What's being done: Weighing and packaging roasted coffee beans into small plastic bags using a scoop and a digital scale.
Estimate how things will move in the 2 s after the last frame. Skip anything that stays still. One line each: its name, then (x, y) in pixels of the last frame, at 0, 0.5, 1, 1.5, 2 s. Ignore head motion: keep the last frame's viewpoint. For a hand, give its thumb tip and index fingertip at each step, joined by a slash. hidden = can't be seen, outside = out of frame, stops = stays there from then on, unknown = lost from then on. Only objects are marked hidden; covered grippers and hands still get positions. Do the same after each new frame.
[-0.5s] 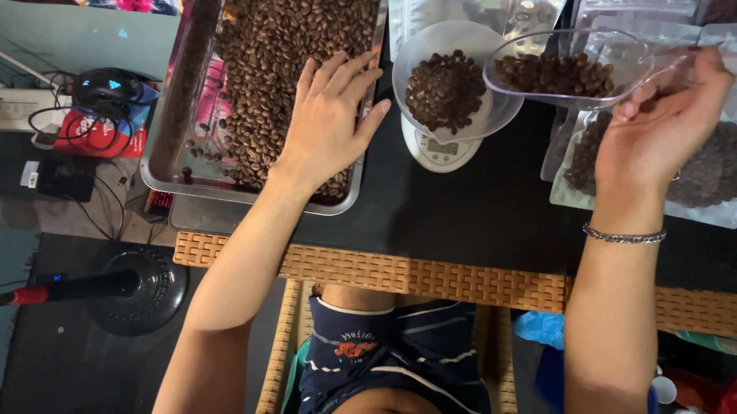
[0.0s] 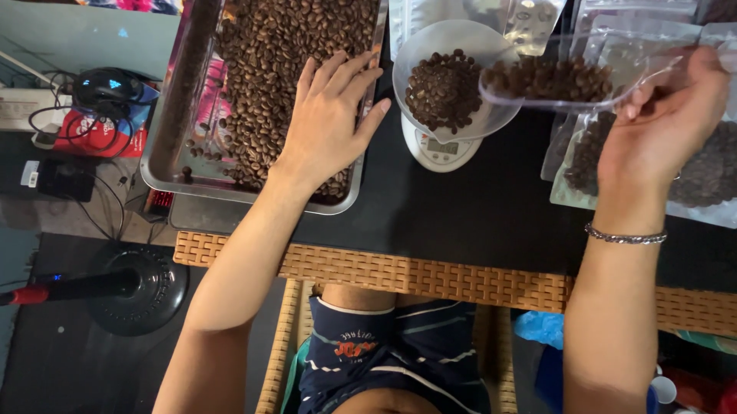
clear plastic scoop: (578, 72) (583, 73) (608, 70) stops
right hand: (698, 68)/(672, 89) (701, 68)/(675, 87) outside/(708, 67) (735, 71)/(702, 70) outside/(700, 85)

